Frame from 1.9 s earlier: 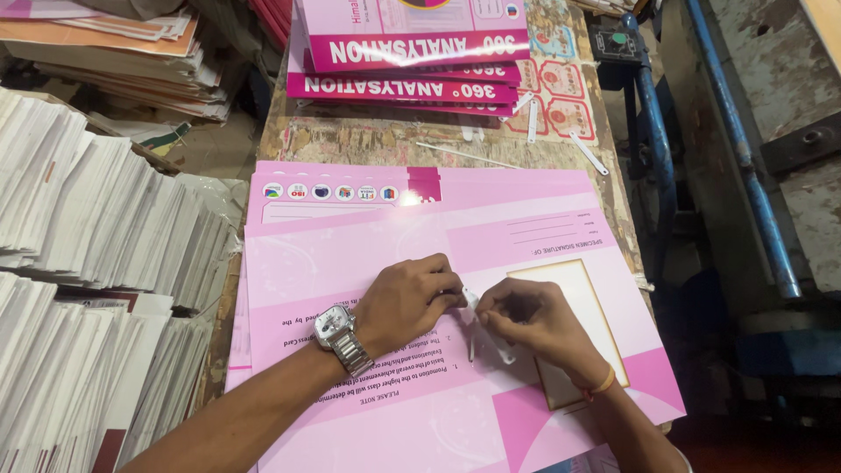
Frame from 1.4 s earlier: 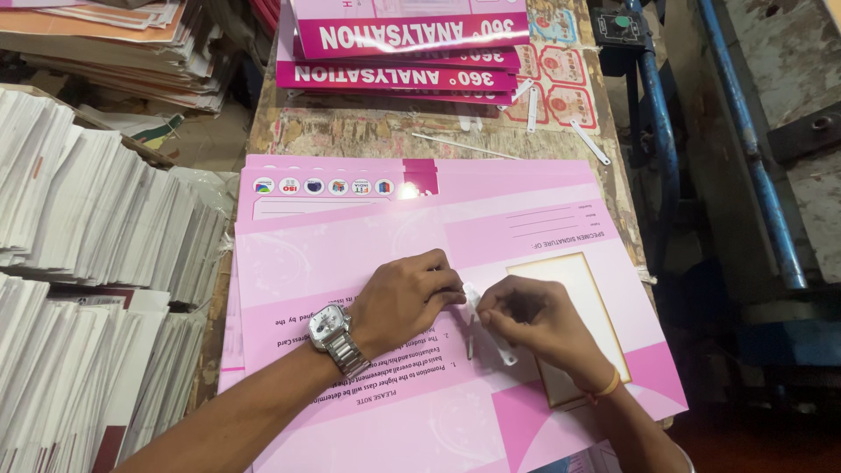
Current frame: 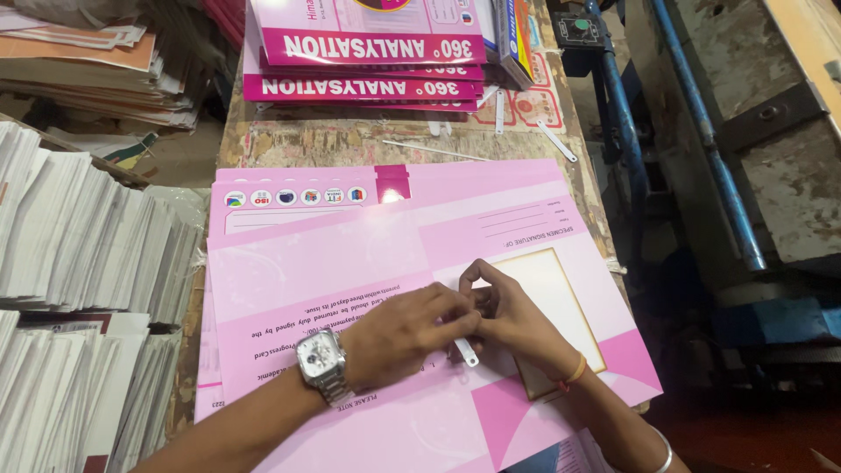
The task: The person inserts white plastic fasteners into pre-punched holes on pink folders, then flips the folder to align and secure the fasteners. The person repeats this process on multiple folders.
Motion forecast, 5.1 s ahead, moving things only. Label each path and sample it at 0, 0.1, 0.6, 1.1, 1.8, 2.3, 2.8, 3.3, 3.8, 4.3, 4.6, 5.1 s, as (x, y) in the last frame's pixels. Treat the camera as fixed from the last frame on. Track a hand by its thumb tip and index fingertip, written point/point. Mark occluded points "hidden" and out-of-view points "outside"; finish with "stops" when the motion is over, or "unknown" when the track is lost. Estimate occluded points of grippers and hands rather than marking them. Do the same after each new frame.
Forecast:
pink printed folder: (440, 342) (440, 341) (434, 341) (434, 340) (433, 336) (436, 336) (436, 338) (433, 335) stops
flat white fastener bar: (459, 340) (457, 337) (454, 312) (448, 319) (444, 317) (447, 319) (445, 341) (442, 338) stops
left hand: (436, 334)/(476, 318) (437, 334)/(470, 313) (428, 317)/(448, 299) (429, 333)/(442, 316) (425, 327)/(442, 306) (431, 328)/(445, 308) (430, 349)/(441, 333) (437, 342)/(438, 335) (432, 343)/(434, 337) (434, 342)/(434, 337) (433, 337)/(435, 335) (424, 326)/(427, 330)
right hand: (456, 322)/(464, 300) (456, 314)/(463, 300) (452, 340)/(466, 317) (457, 342)/(473, 307) (455, 340)/(473, 315) (456, 342)/(471, 314) (458, 358)/(447, 344) (445, 362)/(470, 333) (448, 358)/(467, 349) (449, 373)/(447, 352) (447, 363)/(446, 349) (449, 363)/(447, 349)

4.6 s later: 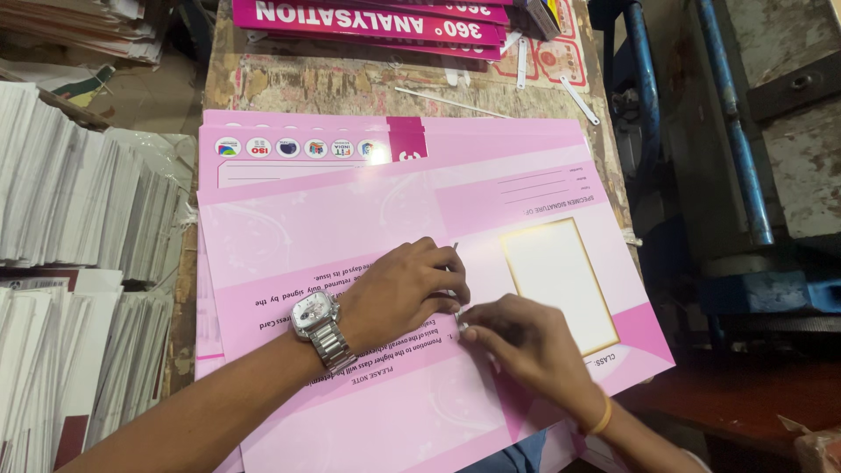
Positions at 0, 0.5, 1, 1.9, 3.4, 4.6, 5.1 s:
left hand: (456, 308)/(457, 306) (446, 296)/(449, 301) (446, 294)/(454, 291) (448, 295)/(443, 293) (447, 287)/(446, 258) (444, 288)/(436, 282) (443, 286)/(437, 281)
right hand: (468, 334)/(466, 320) (471, 335)/(468, 321) (469, 324)/(465, 308) (459, 334)/(458, 304) (460, 314)/(480, 303) (456, 263)/(455, 245) (453, 268)/(449, 259)

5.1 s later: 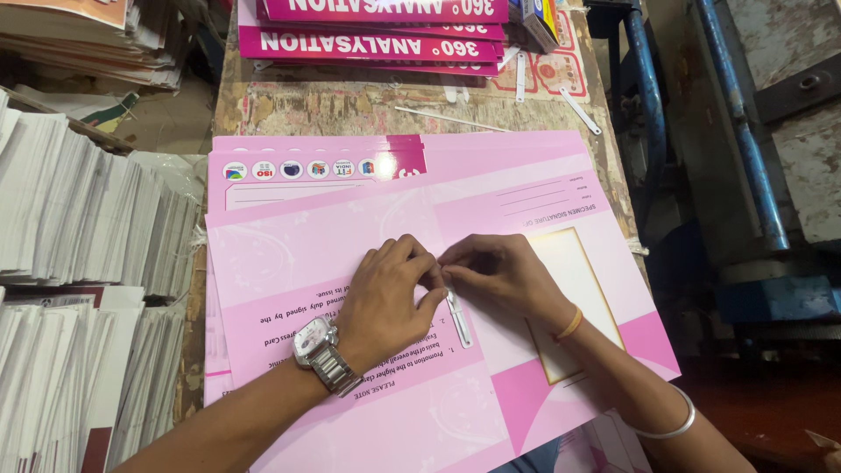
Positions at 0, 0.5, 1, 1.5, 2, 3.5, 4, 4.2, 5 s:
pink printed folder: (449, 319) (448, 315) (464, 325) (469, 338) (456, 332) (621, 286) (594, 286) (598, 259) outside
flat white fastener bar: (455, 311) (455, 312) (458, 305) (462, 291) (468, 295) hidden hidden hidden hidden
left hand: (439, 294)/(433, 288) (439, 294)/(430, 287) (444, 277)/(433, 269) (405, 257)/(394, 248) (179, 137)/(184, 135) (503, 307)/(503, 308) (411, 170)/(412, 151) (440, 180)/(463, 192) (545, 299)/(555, 288)
right hand: (450, 275)/(446, 266) (472, 296)/(452, 287) (458, 293)/(458, 277) (431, 409)/(407, 367) (487, 427)/(473, 395) (496, 372)/(460, 350) (491, 381)/(453, 362) (529, 364)/(492, 340) outside

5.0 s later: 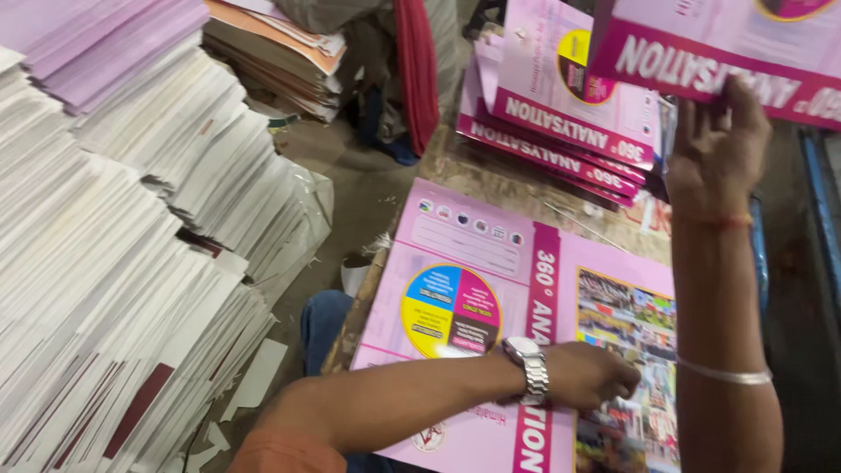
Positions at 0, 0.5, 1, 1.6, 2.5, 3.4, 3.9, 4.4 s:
pink printed folder: (736, 33) (574, 93) (585, 80) (588, 95) stops
pink printed folder: (539, 335) (539, 335) (539, 335) (539, 335) (559, 354) (596, 361) (613, 353) (660, 360)
thin white fastener strip: hidden hidden hidden hidden (664, 193) (604, 367) (614, 376) (557, 331)
left hand: (608, 396)/(618, 391) (600, 403)/(607, 392) (609, 403)/(613, 394) (543, 267)/(531, 228) (549, 258)/(539, 224) (579, 246)/(548, 221) (590, 245)/(558, 221) (613, 245)/(575, 218)
right hand: (742, 91)/(729, 87) (581, 131)/(579, 140) (596, 129)/(576, 145) (590, 228)/(590, 220) (635, 222)/(631, 201) (579, 341)/(578, 333) (595, 340)/(591, 334) (562, 353)/(564, 338)

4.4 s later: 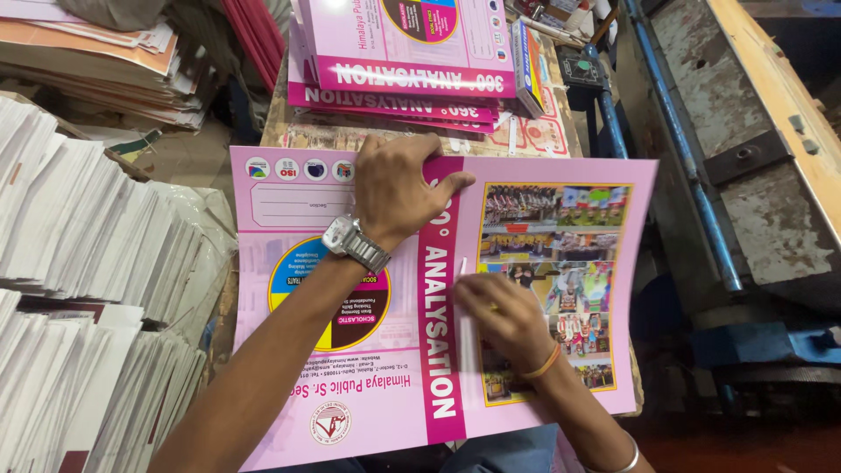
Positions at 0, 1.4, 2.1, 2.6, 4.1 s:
pink printed folder: (439, 297) (433, 274) (429, 287) (430, 279) (435, 286)
thin white fastener strip: (461, 279) (478, 306) (431, 307) (486, 269) (490, 268)
left hand: (477, 179)/(437, 162) (481, 179)/(440, 160) (471, 184)/(433, 166) (475, 171)/(437, 152) (451, 137)/(429, 128)
right hand: (462, 299)/(458, 285) (473, 276)/(469, 257) (443, 313)/(419, 311) (482, 285)/(484, 272) (481, 308)/(489, 294)

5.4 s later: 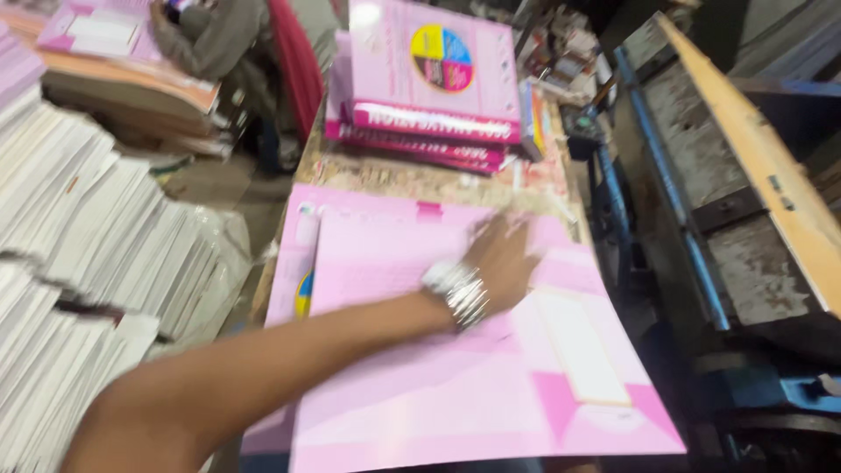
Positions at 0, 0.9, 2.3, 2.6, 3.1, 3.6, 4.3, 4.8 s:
pink printed folder: (480, 342) (457, 352) (463, 344) (460, 344) (467, 343) (473, 348) (473, 347) (476, 342)
thin white fastener strip: hidden (464, 366) (482, 359) (479, 356) (481, 349) (483, 342) (485, 344) (483, 337)
left hand: (541, 264)/(545, 242) (472, 303)/(464, 296) (476, 311)/(486, 310) (470, 313)/(470, 313) (469, 314)/(474, 308) (473, 312)/(475, 304) (473, 314)/(468, 312) (476, 308)/(477, 305)
right hand: (627, 296)/(650, 270) (646, 395)/(667, 354) (495, 361)/(498, 349) (491, 346)/(494, 337) (476, 333)/(481, 324) (338, 194)/(328, 155) (335, 177)/(330, 148) (374, 182)/(371, 173)

